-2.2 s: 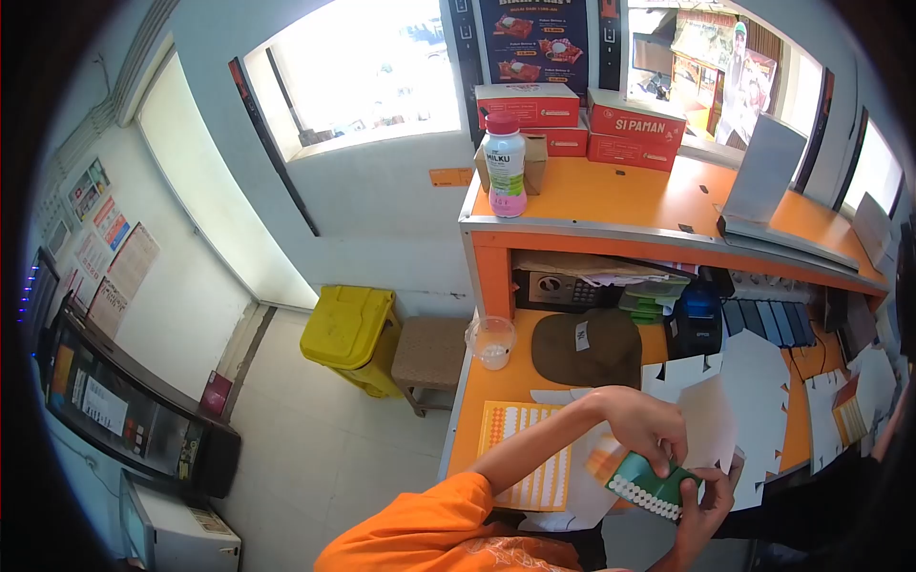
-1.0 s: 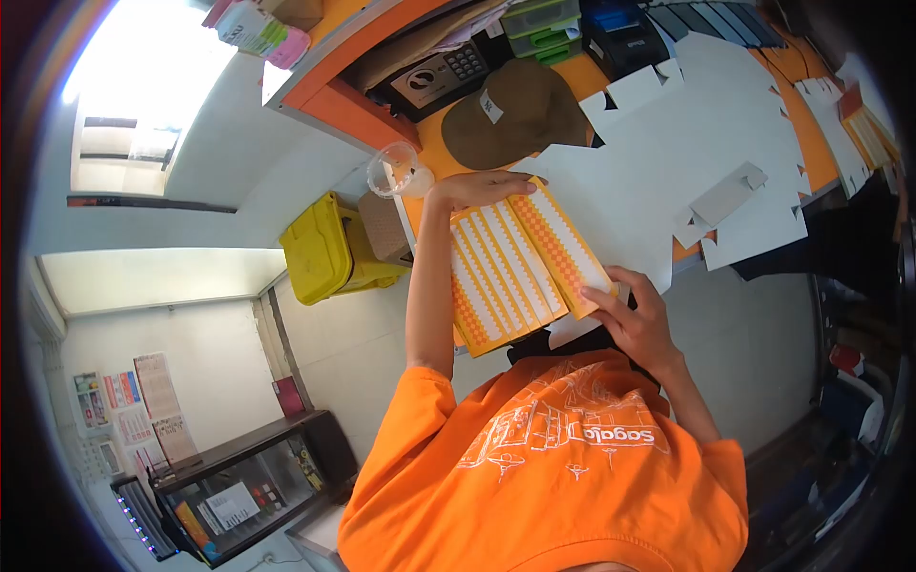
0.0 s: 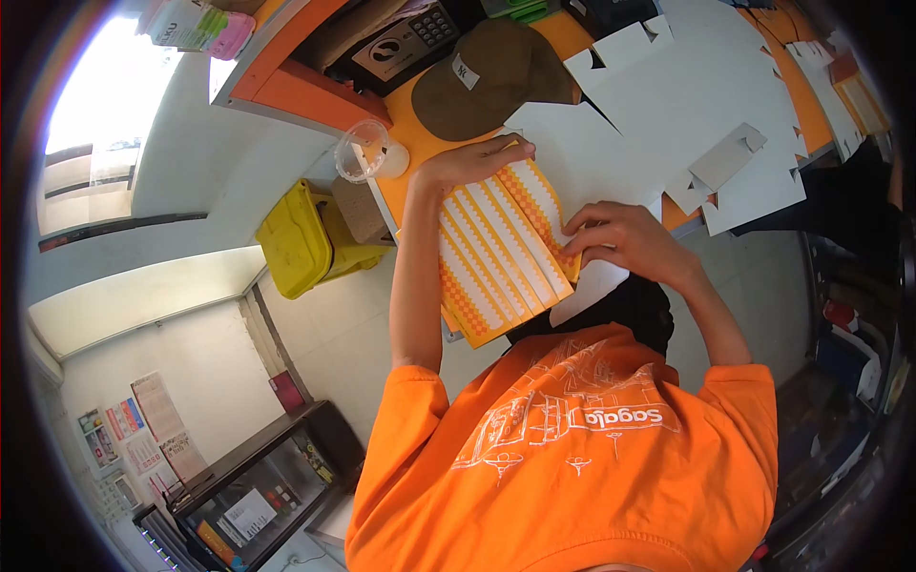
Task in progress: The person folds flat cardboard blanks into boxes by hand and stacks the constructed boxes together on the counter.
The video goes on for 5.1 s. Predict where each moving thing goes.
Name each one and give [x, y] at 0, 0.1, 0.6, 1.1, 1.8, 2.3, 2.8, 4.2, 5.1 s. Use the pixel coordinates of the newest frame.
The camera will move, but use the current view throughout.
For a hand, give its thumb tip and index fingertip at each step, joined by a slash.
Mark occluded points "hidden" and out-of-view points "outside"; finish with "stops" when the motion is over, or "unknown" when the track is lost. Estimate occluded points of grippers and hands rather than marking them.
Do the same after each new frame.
white box with green sides and yellow patterned flap: [551, 217] [541, 217] [557, 219] [546, 224] [548, 224] [544, 229] [520, 252] [485, 266] [485, 266]
white box blank with green, red and yellow print: [701, 103] [701, 103] [701, 103] [701, 103] [701, 103] [701, 103] [701, 103] [728, 58] [725, 217]
stack of nested yellow-and-white patterned boxes: [494, 260] [495, 260] [496, 259] [499, 256] [504, 254] [496, 258] [468, 270] [439, 288] [439, 288]
left hand: [530, 146]/[529, 164] [529, 150]/[525, 168] [525, 140]/[515, 167] [525, 159]/[520, 168] [527, 150]/[515, 169] [530, 157]/[513, 169] [521, 175]/[501, 185] [561, 47]/outside [757, 239]/[756, 208]
right hand: [584, 259]/[574, 255] [574, 272]/[568, 266] [604, 271]/[586, 251] [587, 273]/[571, 265] [565, 317]/[561, 265] [566, 307]/[568, 293] [533, 329]/[532, 315] [800, 146]/[801, 143] [844, 230]/[832, 127]

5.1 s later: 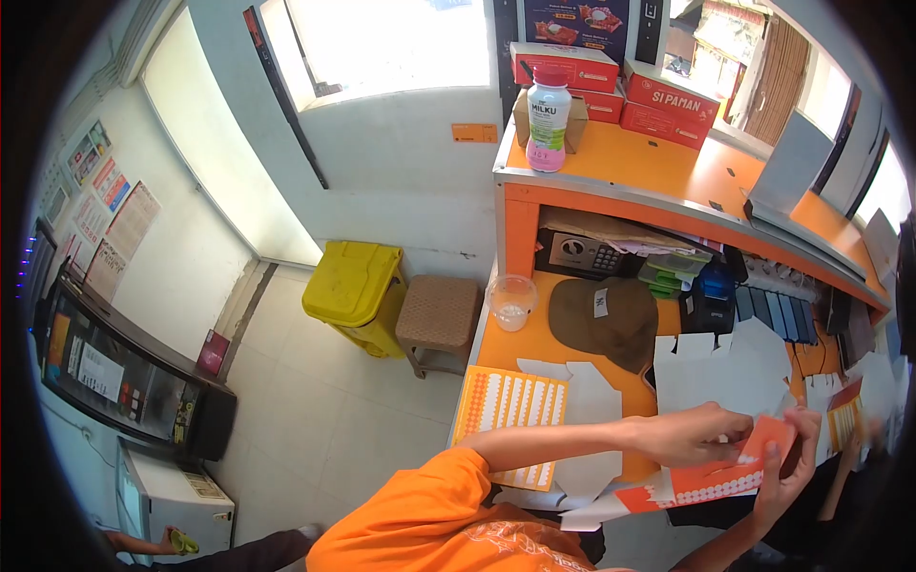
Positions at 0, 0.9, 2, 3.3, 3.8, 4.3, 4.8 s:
white box blank with green, red and yellow print: [701, 472] [688, 486] [723, 390] [709, 386] [718, 397] [750, 410] [756, 464]
left hand: [730, 456]/[733, 446] [739, 440]/[753, 442] [750, 401]/[756, 401] [747, 442]/[759, 438] [745, 490]/[756, 483] [683, 435]/[709, 420] [670, 448]/[674, 450]
right hand: [770, 452]/[782, 417] [765, 466]/[792, 434] [681, 450]/[718, 440] [705, 455]/[706, 466] [716, 482]/[730, 480] [793, 462]/[803, 444] [767, 483]/[765, 469]

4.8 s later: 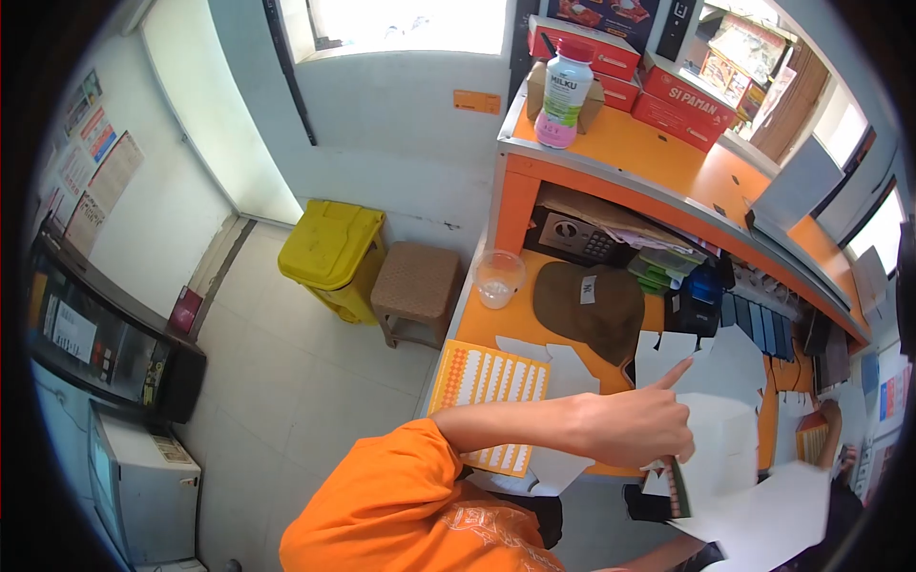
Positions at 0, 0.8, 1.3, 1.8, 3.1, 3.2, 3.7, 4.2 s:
white box blank with green, red and yellow print: [730, 472] [724, 378] [719, 389] [700, 380] [721, 408] [721, 420] [720, 424] [696, 436]
left hand: [659, 449]/[662, 452] [725, 403]/[737, 388] [735, 407]/[746, 399] [712, 406]/[718, 387] [679, 459]/[692, 449] [674, 465]/[684, 456] [669, 473]/[677, 471] [666, 480]/[674, 475]
right hand: [737, 491]/[736, 476] [688, 453]/[735, 452] [722, 475]/[746, 459] [684, 469]/[691, 459] [747, 473]/[760, 420] [753, 490]/[754, 426] [713, 463]/[734, 445] [700, 474]/[717, 452]

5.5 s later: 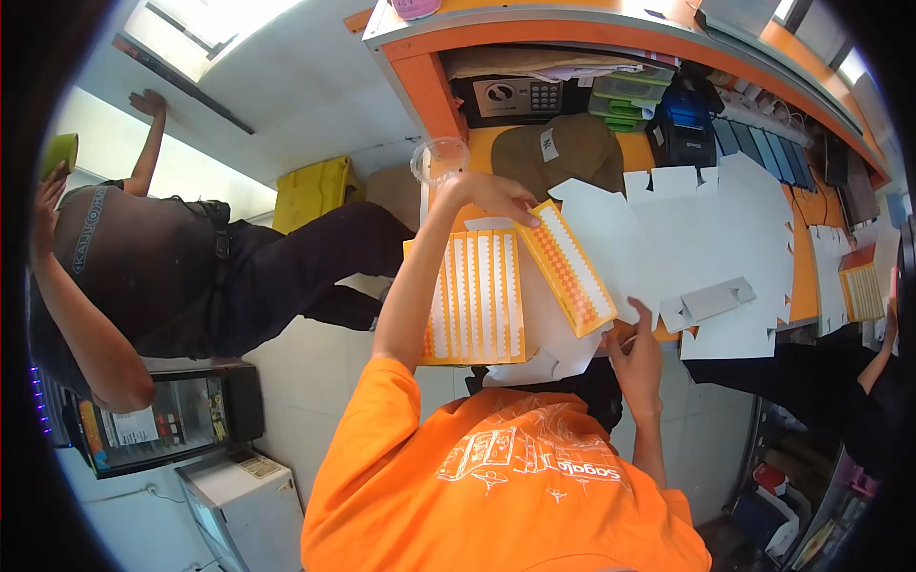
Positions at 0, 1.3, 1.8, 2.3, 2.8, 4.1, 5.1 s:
white box blank with green, red and yellow print: [575, 269] [552, 286] [541, 285] [550, 288] [551, 289] [545, 295] [536, 289]
stack of nested yellow-and-white patterned boxes: [467, 297] [483, 297] [476, 293] [487, 296] stops
left hand: [538, 226]/[536, 207] [550, 232]/[554, 236] [553, 236]/[536, 243] [556, 228]/[533, 240] [558, 225]/[533, 243] [553, 228]/[530, 240] [547, 217]/[528, 241]
right hand: [607, 342]/[626, 308] [556, 352]/[534, 331] [535, 363]/[528, 331] [574, 349]/[562, 337] [572, 341]/[555, 333] [554, 354]/[542, 343] [535, 349]/[533, 350]

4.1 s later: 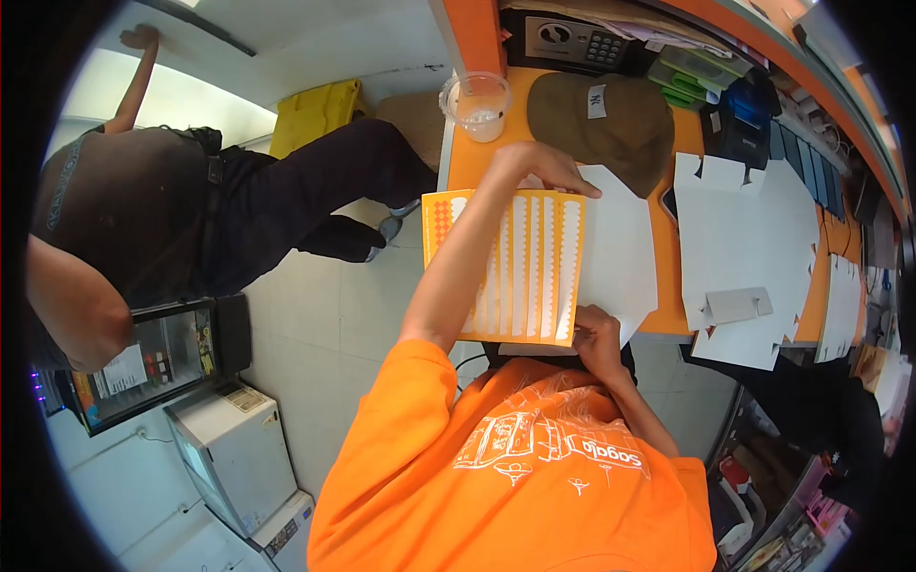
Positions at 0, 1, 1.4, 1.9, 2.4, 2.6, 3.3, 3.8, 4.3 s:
white box blank with green, red and yellow print: [575, 269] [572, 267] [570, 268] [572, 268] [572, 270] [571, 270] [558, 271] [552, 268] [550, 267]
left hand: [597, 199]/[566, 204] [597, 188]/[566, 206] [588, 209]/[560, 204] [601, 195]/[571, 208] [592, 207]/[559, 210] [595, 204]/[568, 204] [583, 201]/[562, 197] [572, 199]/[563, 200] [569, 197]/[562, 204]
right hand: [574, 333]/[564, 320] [564, 337]/[559, 333] [551, 347]/[554, 351] [574, 271]/[582, 235] [564, 275]/[571, 234] [566, 274]/[574, 234] [583, 232]/[596, 206] [589, 338]/[591, 326] [577, 336]/[581, 332]

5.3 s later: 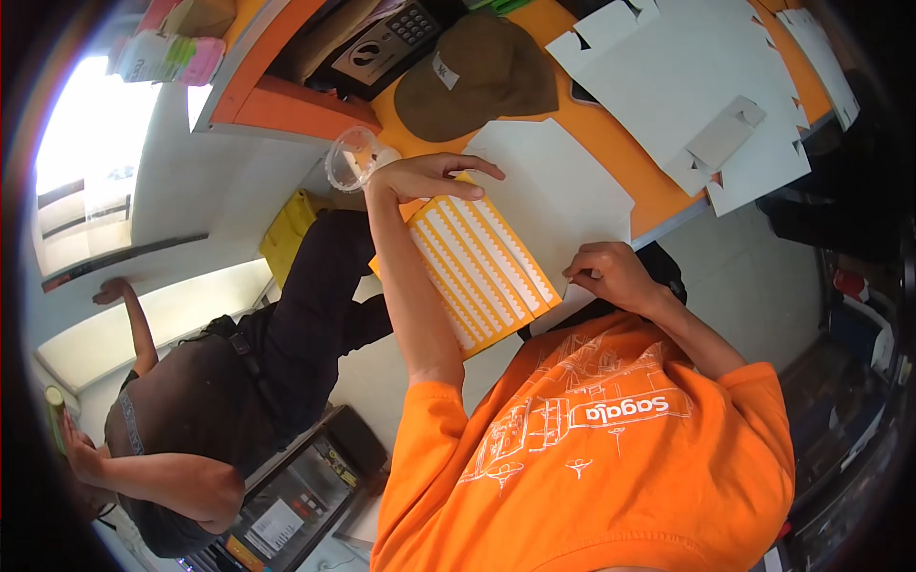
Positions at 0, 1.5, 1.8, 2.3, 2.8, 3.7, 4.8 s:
white box blank with green, red and yellow print: [512, 246] [515, 236] [502, 236] [506, 232] [504, 228] [488, 223] [517, 228]
stack of nested yellow-and-white patterned boxes: [464, 269] [465, 271] [453, 274] [455, 269] [453, 271] [446, 265] [465, 263]
left hand: [483, 201]/[500, 180] [496, 176]/[488, 168] [429, 171]/[419, 151] [427, 211]/[423, 209] [477, 326]/[400, 294] [476, 341]/[401, 291] [475, 164]/[480, 173]
right hand: [573, 281]/[573, 277] [517, 291]/[514, 275] [513, 291]/[512, 233] [486, 356]/[441, 296] [495, 344]/[444, 290] unknown

